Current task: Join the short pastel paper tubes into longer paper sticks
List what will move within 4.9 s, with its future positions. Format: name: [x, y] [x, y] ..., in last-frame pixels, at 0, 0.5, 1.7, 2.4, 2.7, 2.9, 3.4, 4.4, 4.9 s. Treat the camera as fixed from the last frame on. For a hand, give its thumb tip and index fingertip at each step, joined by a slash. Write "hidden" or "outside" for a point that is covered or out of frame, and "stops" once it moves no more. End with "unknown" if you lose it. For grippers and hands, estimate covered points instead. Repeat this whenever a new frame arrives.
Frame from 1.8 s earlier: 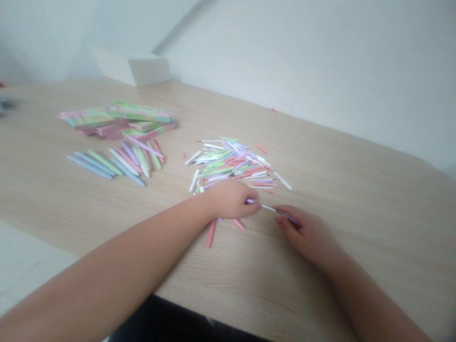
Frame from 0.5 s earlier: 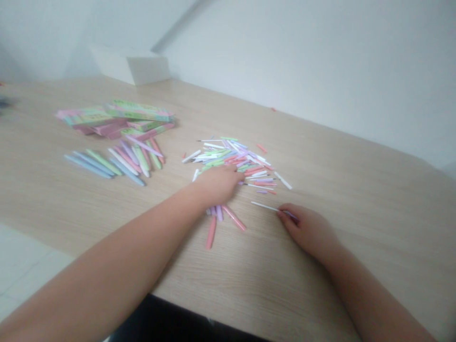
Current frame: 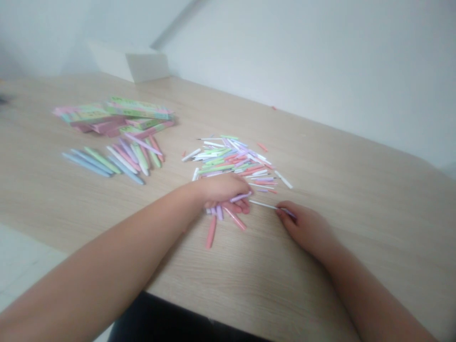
slim purple tube: [289, 213] [289, 213] [294, 210] [294, 212] [295, 211] [292, 206] [287, 194] [287, 200] [287, 202]
wide purple tube: [240, 197] [240, 197] [247, 185] [252, 188] [256, 183] [248, 179] hidden hidden hidden
left hand: [254, 195]/[256, 196] [252, 196]/[251, 197] [249, 185]/[260, 191] [253, 188]/[266, 191] [256, 186]/[259, 189] [255, 184]/[242, 185] [240, 186]/[234, 182] [243, 183]/[234, 163] [241, 178]/[233, 164]
right hand: [280, 210]/[276, 211] [280, 210]/[276, 211] [285, 206]/[282, 211] [282, 208]/[280, 210] [282, 208]/[280, 211] [289, 204]/[284, 208] [278, 192]/[277, 185] [239, 160]/[237, 151] [242, 149]/[239, 145]

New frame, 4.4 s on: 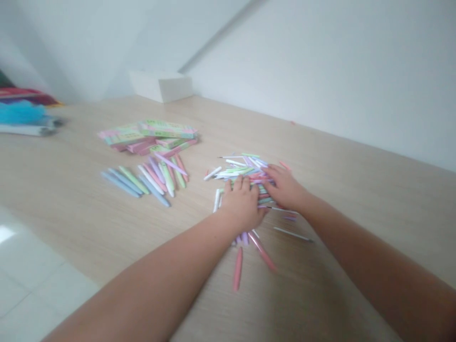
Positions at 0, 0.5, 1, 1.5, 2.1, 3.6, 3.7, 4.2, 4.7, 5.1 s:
pastel green tube: hidden hidden hidden hidden hidden hidden [242, 150] [319, 229] [301, 251] [298, 252]
small green and white connector piece: hidden hidden hidden hidden hidden hidden hidden [303, 230] [286, 251] [284, 252]
left hand: [269, 209]/[258, 185] [266, 203]/[257, 187] [265, 202]/[259, 187] [265, 202]/[258, 188] [265, 204]/[259, 189] [267, 206]/[264, 192] [266, 205]/[264, 193] [261, 184]/[260, 184] [207, 165]/[206, 162] [202, 165]/[201, 165]
right hand: [263, 182]/[260, 172] [265, 170]/[262, 165] [248, 157]/[246, 156] [242, 151]/[242, 149] [255, 168]/[257, 169] [235, 158]/[238, 159] [239, 154]/[242, 156] [301, 228]/[299, 247] [285, 256]/[285, 270] [284, 256]/[287, 273]

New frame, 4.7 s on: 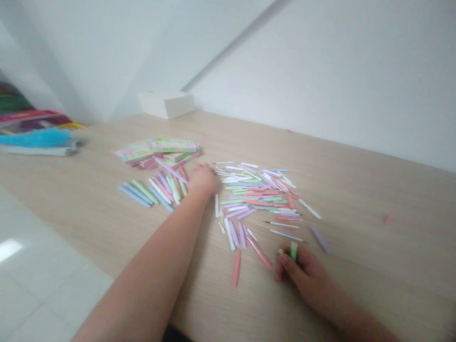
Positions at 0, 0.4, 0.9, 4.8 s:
pastel green tube: [294, 251] [290, 251] [293, 247] outside
left hand: [208, 175]/[208, 172] [204, 175]/[203, 175] [210, 174]/[209, 169] [356, 329]/[354, 323]
right hand: [279, 255]/[280, 269] [278, 255]/[281, 271] [281, 249]/[284, 259] outside

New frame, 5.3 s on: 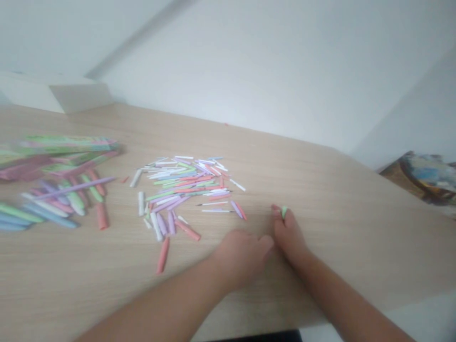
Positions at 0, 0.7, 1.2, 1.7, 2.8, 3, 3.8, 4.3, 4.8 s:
pastel green tube: [284, 212] [300, 174] hidden hidden hidden [254, 193] [247, 196] [248, 197] [236, 212]
left hand: [269, 251]/[262, 252] [266, 248]/[264, 251] [262, 249]/[264, 249] [264, 238]/[264, 243] [236, 196]/[238, 195] [229, 192]/[229, 191] [229, 190]/[228, 198] stops
right hand: [274, 209]/[271, 205] [291, 174]/[294, 173] unknown

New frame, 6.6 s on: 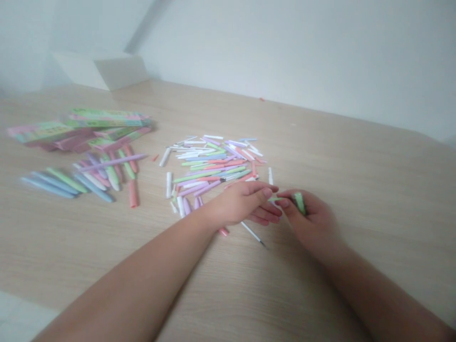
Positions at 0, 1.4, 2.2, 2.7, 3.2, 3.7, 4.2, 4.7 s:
thin white refill stick: [253, 234] [253, 234] [253, 234] [253, 228] [246, 234] [267, 218] [271, 214] [268, 191]
pastel green tube: [300, 202] [299, 205] [307, 200] [276, 231] [268, 243] [280, 225] [292, 219] [315, 194]
left hand: [279, 191]/[280, 192] [279, 195]/[283, 200] [277, 190]/[279, 194] [261, 186]/[259, 186] [253, 192]/[259, 193] [262, 204]/[269, 215] [266, 214]/[263, 218] [268, 193]/[267, 201]
right hand: [281, 199]/[278, 199] [280, 204]/[276, 204] [283, 200]/[280, 202] [267, 239]/[280, 244] [274, 241]/[268, 244] [286, 224]/[277, 222] [281, 220]/[283, 213] [308, 184]/[299, 185]

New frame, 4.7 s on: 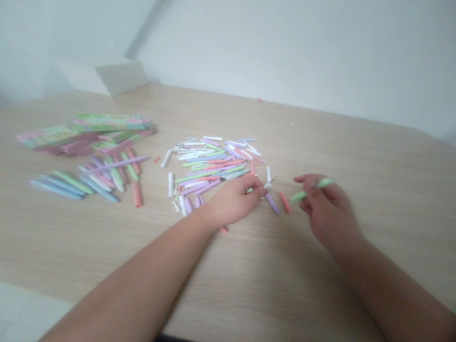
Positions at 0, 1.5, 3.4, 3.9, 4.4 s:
thin white refill stick: [264, 187] [254, 181] [258, 184] [246, 178] [255, 194]
pastel green tube: [310, 190] [264, 198] [265, 196] [265, 199] [272, 207]
left hand: [265, 190]/[265, 198] [252, 163]/[250, 176] [257, 171]/[254, 180] unknown
right hand: [303, 180]/[295, 182] [265, 205]/[264, 206] [268, 201]/[264, 205] [267, 203]/[263, 209] [258, 209]/[262, 223]

